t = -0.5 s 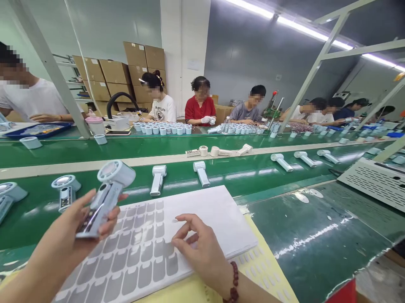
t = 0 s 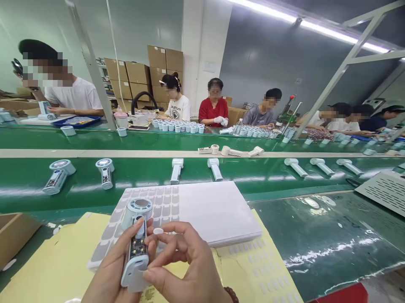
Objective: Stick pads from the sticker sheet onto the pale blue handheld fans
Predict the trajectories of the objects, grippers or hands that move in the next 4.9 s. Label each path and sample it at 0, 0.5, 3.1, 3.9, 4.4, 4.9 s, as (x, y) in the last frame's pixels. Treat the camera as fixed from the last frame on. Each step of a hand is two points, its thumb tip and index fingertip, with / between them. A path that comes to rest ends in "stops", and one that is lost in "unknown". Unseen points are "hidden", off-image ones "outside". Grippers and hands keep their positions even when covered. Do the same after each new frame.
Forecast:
pale blue handheld fan: (138, 240) (132, 248) (150, 239) (168, 168) (184, 165) (184, 165)
pale blue handheld fan: (105, 172) (105, 172) (105, 172) (105, 172) (105, 172) (155, 152)
left hand: (146, 225)/(146, 216) (146, 223)/(140, 222) (143, 235)/(142, 232) (169, 169)/(169, 169) (165, 162)/(161, 163) (154, 160)/(154, 162)
right hand: (129, 287)/(155, 231) (138, 284)/(148, 234) (149, 272)/(151, 277) (185, 234)/(189, 208) unknown

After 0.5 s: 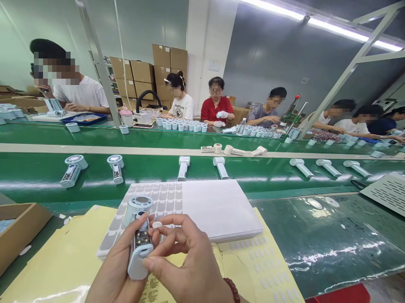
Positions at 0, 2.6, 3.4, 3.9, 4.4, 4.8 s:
pale blue handheld fan: (140, 236) (157, 229) (173, 164) (188, 162) stops
pale blue handheld fan: (116, 167) (116, 167) (116, 167) (116, 167) (161, 149) (153, 202)
left hand: (151, 216)/(146, 215) (148, 228)/(147, 225) (173, 166)/(173, 166) (168, 160)/(164, 160) (158, 157)/(158, 159) (146, 206)/(154, 204)
right hand: (145, 270)/(154, 226) (154, 261)/(157, 266) (188, 229)/(192, 203) unknown

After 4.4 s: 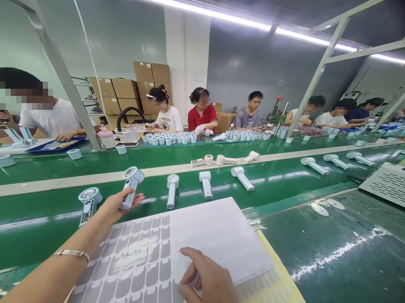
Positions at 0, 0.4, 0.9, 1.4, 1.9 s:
pale blue handheld fan: (131, 187) (121, 268) outside outside outside
left hand: (140, 186)/(140, 188) (118, 268)/(131, 259) outside/(105, 298) outside outside
right hand: (189, 295)/(176, 256) outside/(165, 280) outside outside outside

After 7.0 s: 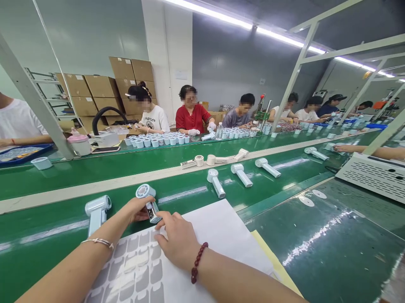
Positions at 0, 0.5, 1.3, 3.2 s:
pale blue handheld fan: (149, 202) (87, 285) outside outside
left hand: (153, 186)/(154, 189) (98, 263)/(118, 250) outside outside
right hand: (157, 239)/(153, 219) (152, 221)/(155, 214) unknown

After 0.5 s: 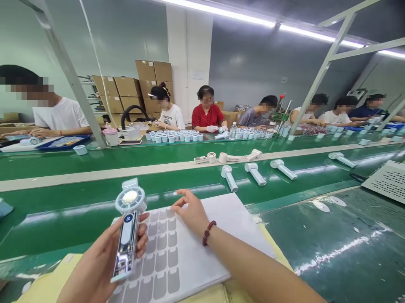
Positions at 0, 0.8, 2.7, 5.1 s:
pale blue handheld fan: (128, 231) outside outside hidden
small grey sticker pad: (170, 212) outside outside hidden
left hand: (134, 220)/(146, 215) (116, 291)/(124, 285) (132, 289)/(122, 295) unknown
right hand: (169, 201)/(172, 196) outside outside outside

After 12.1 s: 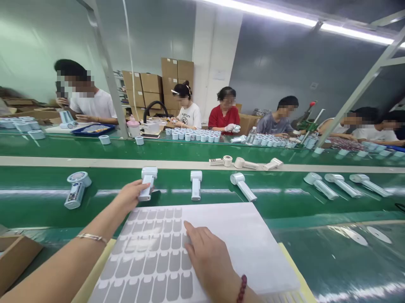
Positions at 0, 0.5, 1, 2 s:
pale blue handheld fan: (147, 183) (157, 186) stops
pale blue handheld fan: (77, 189) (86, 185) (93, 181) (130, 300)
small grey sticker pad: hidden hidden (186, 244) outside
right hand: (192, 243)/(183, 223) (193, 240)/(185, 227) (195, 240)/(184, 224) outside/(146, 295)

